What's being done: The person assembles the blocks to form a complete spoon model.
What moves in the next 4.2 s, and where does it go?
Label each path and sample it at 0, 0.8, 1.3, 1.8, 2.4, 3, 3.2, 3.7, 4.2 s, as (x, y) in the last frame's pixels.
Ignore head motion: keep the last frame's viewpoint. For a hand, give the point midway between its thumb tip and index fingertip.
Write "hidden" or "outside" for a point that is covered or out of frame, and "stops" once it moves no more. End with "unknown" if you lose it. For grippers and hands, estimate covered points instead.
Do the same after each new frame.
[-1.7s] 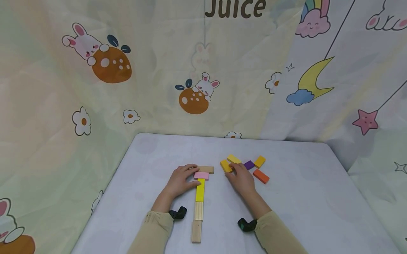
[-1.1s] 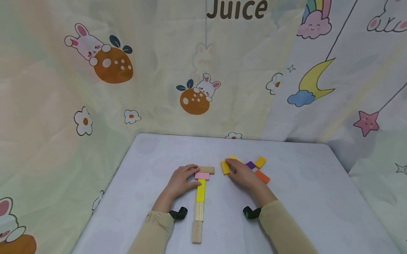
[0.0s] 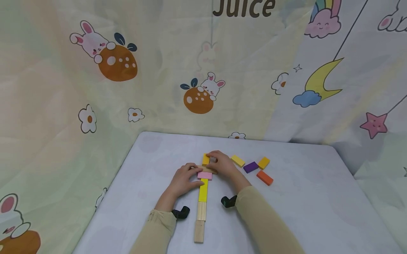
orange block: (265, 178) (265, 178) (265, 178) (265, 178) (271, 179) stops
purple block: (251, 167) (251, 167) (251, 167) (251, 167) (260, 162) stops
golden yellow block: (264, 163) (264, 163) (264, 163) (264, 163) (269, 159) stops
right hand: (207, 160) (202, 160) (203, 159) (217, 161) (245, 165) (247, 162) (245, 163) (241, 161) (238, 160)

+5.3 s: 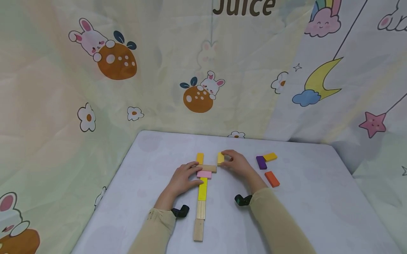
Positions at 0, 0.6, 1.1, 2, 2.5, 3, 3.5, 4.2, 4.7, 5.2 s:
orange block: (272, 179) (272, 179) (272, 179) (272, 179) (272, 179) (273, 178) (272, 179) (272, 179) (270, 179) (256, 174)
right hand: (222, 159) (217, 160) (217, 160) (219, 161) (239, 164) (269, 172) (275, 178) (276, 180) (273, 179) (259, 175)

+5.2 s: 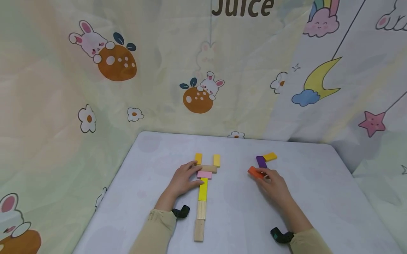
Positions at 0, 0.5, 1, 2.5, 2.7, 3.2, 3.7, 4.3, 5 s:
orange block: (256, 174) (237, 164) (222, 159) (207, 161) stops
right hand: (259, 175) (240, 166) (224, 161) (207, 162) (208, 162) (209, 163) (208, 162) (210, 162) (257, 164)

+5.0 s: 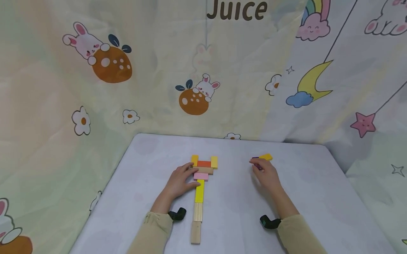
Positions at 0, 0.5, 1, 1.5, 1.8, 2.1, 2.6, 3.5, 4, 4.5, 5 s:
purple block: (256, 161) (256, 161) (258, 163) (258, 164) (258, 163) (258, 163) (258, 164) (256, 165) (243, 157) (222, 154) (211, 155)
right hand: (253, 165) (264, 166) (263, 167) (263, 167) (262, 167) (263, 167) (262, 167) (262, 166) (248, 158) (226, 154) (215, 155)

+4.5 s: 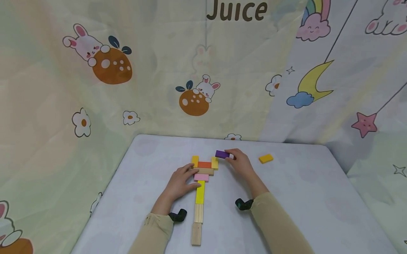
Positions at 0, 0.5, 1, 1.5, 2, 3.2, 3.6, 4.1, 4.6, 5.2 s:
purple block: (223, 155) (212, 155) (205, 158) stops
right hand: (227, 155) (215, 156) (210, 158) (209, 158) (209, 159) (237, 156) (269, 156) (274, 159) (270, 161) (269, 163)

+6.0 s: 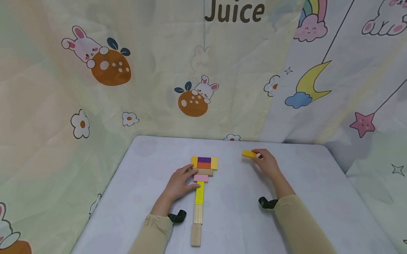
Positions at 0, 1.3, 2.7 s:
golden yellow block: (249, 154) (207, 153) (205, 154)
right hand: (255, 155) (211, 154) (212, 155)

